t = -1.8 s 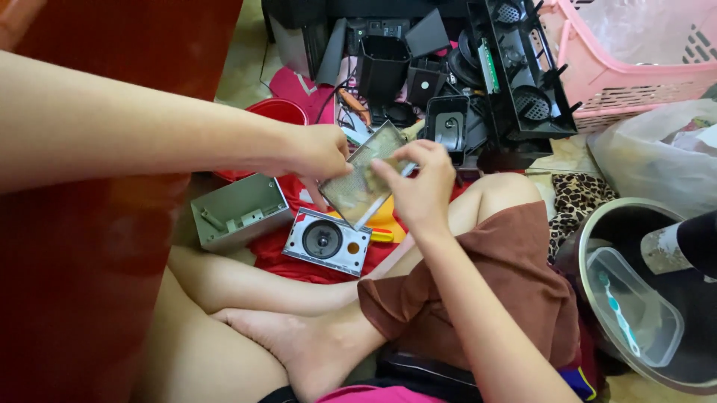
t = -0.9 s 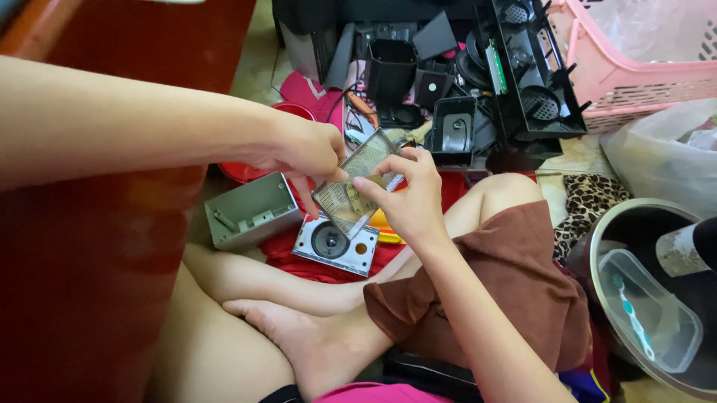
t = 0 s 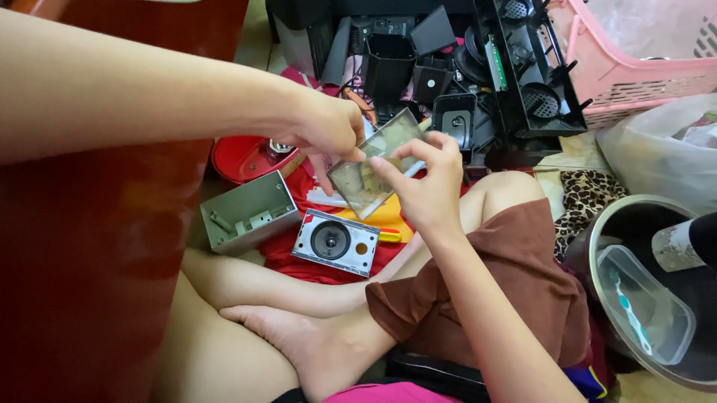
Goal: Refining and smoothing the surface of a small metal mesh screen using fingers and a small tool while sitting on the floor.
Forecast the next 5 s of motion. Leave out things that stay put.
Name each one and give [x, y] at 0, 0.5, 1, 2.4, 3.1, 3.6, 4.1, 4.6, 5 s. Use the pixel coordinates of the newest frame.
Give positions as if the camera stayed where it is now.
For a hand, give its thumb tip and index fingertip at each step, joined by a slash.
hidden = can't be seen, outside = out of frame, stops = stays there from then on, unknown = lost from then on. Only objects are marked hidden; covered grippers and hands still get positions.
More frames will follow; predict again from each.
rectangular metal mesh screen: [379, 163] [377, 173] [369, 176] [364, 185] [366, 185] [365, 184] [345, 170] [342, 168] [337, 169]
small piece of brown sandpaper: [379, 171] [369, 186] [360, 190] [365, 194] [366, 193] [366, 190] [372, 172] [369, 169] [363, 171]
left hand: [361, 156]/[353, 153] [356, 172]/[350, 174] [352, 175]/[350, 172] [343, 181]/[346, 177] [341, 184]/[347, 177] [343, 182]/[343, 176] [322, 152]/[321, 154] [315, 156]/[320, 154] [310, 154]/[312, 155]
right hand: [377, 159]/[392, 157] [364, 175]/[381, 171] [352, 178]/[365, 174] [360, 186]/[375, 182] [363, 184]/[378, 181] [362, 182]/[378, 179] [368, 165]/[386, 166] [364, 161]/[383, 163] [361, 163]/[377, 164]

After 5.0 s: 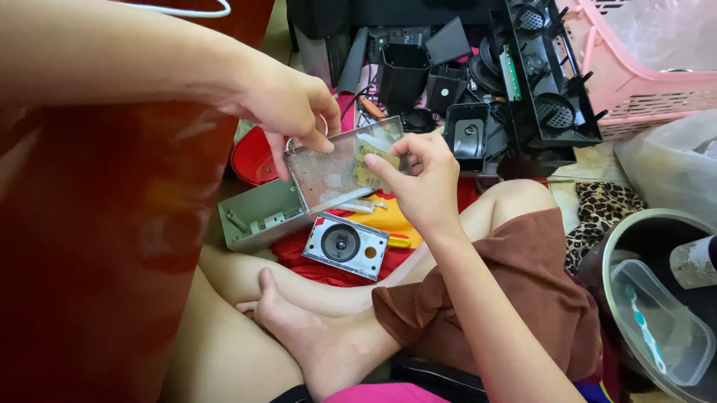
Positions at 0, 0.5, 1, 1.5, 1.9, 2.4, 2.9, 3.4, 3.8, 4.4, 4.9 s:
rectangular metal mesh screen: [348, 166] [352, 165] [352, 170] [353, 165] [350, 173] [318, 177] [309, 167] [362, 175] [354, 174] [383, 172] [386, 177]
small piece of brown sandpaper: [374, 169] [378, 169] [377, 173] [379, 170] [376, 176] [349, 175] [343, 169] [372, 174] [373, 176] [394, 175] [402, 174]
left hand: [322, 150]/[324, 151] [326, 154]/[328, 152] [324, 159]/[328, 158] [330, 152]/[331, 147] [324, 165]/[326, 161] [293, 162]/[292, 160] [277, 152]/[277, 152] [339, 170]/[338, 162] [335, 163]/[331, 158] [365, 161]/[368, 158] [366, 167]/[369, 163]
right hand: [372, 161]/[389, 163] [375, 162]/[394, 162] [373, 165]/[392, 167] [376, 160]/[390, 160] [376, 165]/[388, 165] [345, 167]/[360, 164] [338, 160]/[354, 157] [363, 168]/[380, 164] [367, 165]/[382, 166] [387, 165]/[404, 164] [395, 165]/[413, 166]

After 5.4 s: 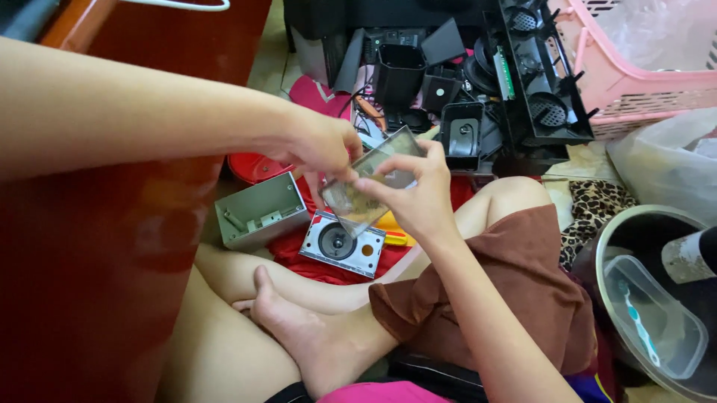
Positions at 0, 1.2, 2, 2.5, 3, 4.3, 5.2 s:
rectangular metal mesh screen: [375, 181] [390, 249] [339, 253] [336, 246] [320, 241] [325, 238] [312, 237]
small piece of brown sandpaper: [363, 193] [380, 226] [338, 242] [343, 241] [331, 246] [336, 239] [325, 247]
left hand: [353, 177]/[355, 168] [394, 272]/[395, 246] [351, 234]/[356, 235] [349, 232]/[346, 235] [327, 223]/[320, 229] [323, 220]/[340, 222] [314, 219]/[331, 225]
right hand: [358, 178]/[376, 174] [372, 223]/[384, 218] [343, 253]/[346, 241] [338, 254]/[336, 238] [329, 251]/[334, 238] [325, 246]/[329, 233] [320, 254]/[321, 241]

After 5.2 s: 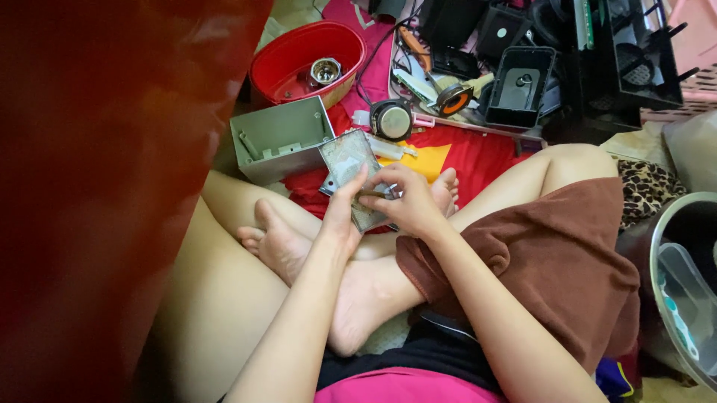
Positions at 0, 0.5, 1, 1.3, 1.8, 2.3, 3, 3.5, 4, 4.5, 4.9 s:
left hand: [364, 162]/[377, 172] [368, 166]/[380, 173] [364, 163]/[380, 167] [366, 166]/[377, 171] [358, 163]/[378, 169] [364, 165]/[382, 170] [365, 167]/[375, 171] [365, 164]/[375, 172] [366, 169]/[379, 172] [325, 150]/[363, 150] [324, 159]/[363, 157]
right hand: [363, 201]/[366, 188] [362, 193]/[366, 181] [363, 196]/[368, 181] [360, 197]/[366, 182] [361, 196]/[368, 187] [365, 190]/[371, 181] [355, 197]/[363, 186] [359, 195]/[365, 185] [361, 192]/[367, 182] [359, 192]/[365, 185] [359, 186]/[368, 178]

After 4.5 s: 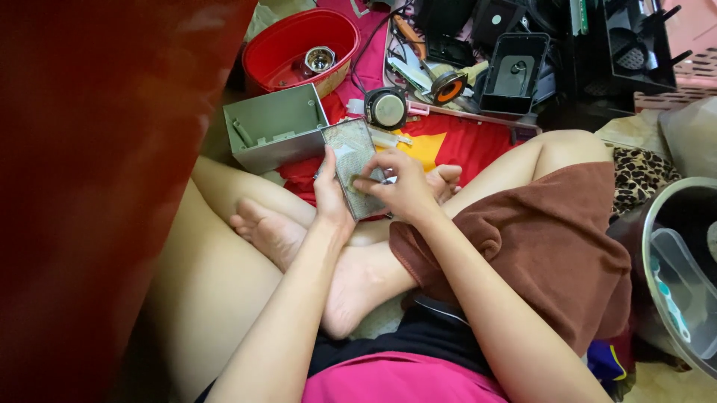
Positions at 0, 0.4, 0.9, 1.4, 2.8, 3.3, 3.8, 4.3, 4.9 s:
rectangular metal mesh screen: [357, 169] [358, 172] [363, 173] [365, 171] [359, 173] [366, 173] [386, 181] [376, 181] [373, 188]
small piece of brown sandpaper: [361, 181] [360, 177] [362, 186] [364, 183] [363, 188] [367, 179] [388, 156] [370, 162] [367, 185]
left hand: [321, 140]/[359, 141] [319, 150]/[359, 148] [326, 145]/[367, 149] [327, 145]/[371, 152] [323, 154]/[363, 154] [331, 152]/[376, 165] [355, 160]/[389, 165] [345, 157]/[381, 164] [332, 156]/[382, 173]
right hand: [355, 182]/[361, 176] [355, 177]/[365, 169] [358, 186]/[363, 179] [361, 184]/[367, 176] [359, 194]/[365, 184] [358, 181]/[367, 171] [380, 156]/[392, 151] [363, 164]/[375, 160] [357, 188]/[368, 180]

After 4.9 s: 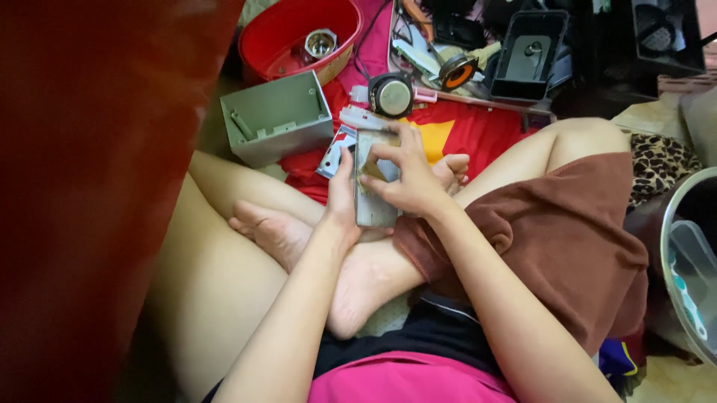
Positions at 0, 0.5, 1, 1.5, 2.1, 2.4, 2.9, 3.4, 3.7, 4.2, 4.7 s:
rectangular metal mesh screen: [378, 178] [388, 172] [383, 171] [386, 171] [383, 165] [384, 158] [394, 156] [383, 149] [379, 143] [367, 139] [370, 144]
small piece of brown sandpaper: [372, 175] [412, 146] [409, 147] [406, 147] [380, 160] [393, 139] [391, 144] [390, 145] [376, 153] [371, 160] [371, 159]
left hand: [335, 145]/[387, 162] [338, 142]/[391, 167] [355, 142]/[381, 164] [388, 191]/[379, 164] [380, 187]/[369, 157] [380, 175]/[373, 146] [394, 197]/[378, 150] [386, 195]/[376, 151] [380, 191]/[367, 147] [378, 185]/[363, 148] [383, 184]/[369, 151]
right hand: [361, 178]/[372, 170] [406, 145]/[414, 146] [404, 145]/[416, 146] [404, 145]/[414, 147] [374, 160]/[384, 155] [386, 139]/[397, 135] [376, 144]/[387, 137] [371, 143]/[384, 137] [359, 159]/[372, 148] stops

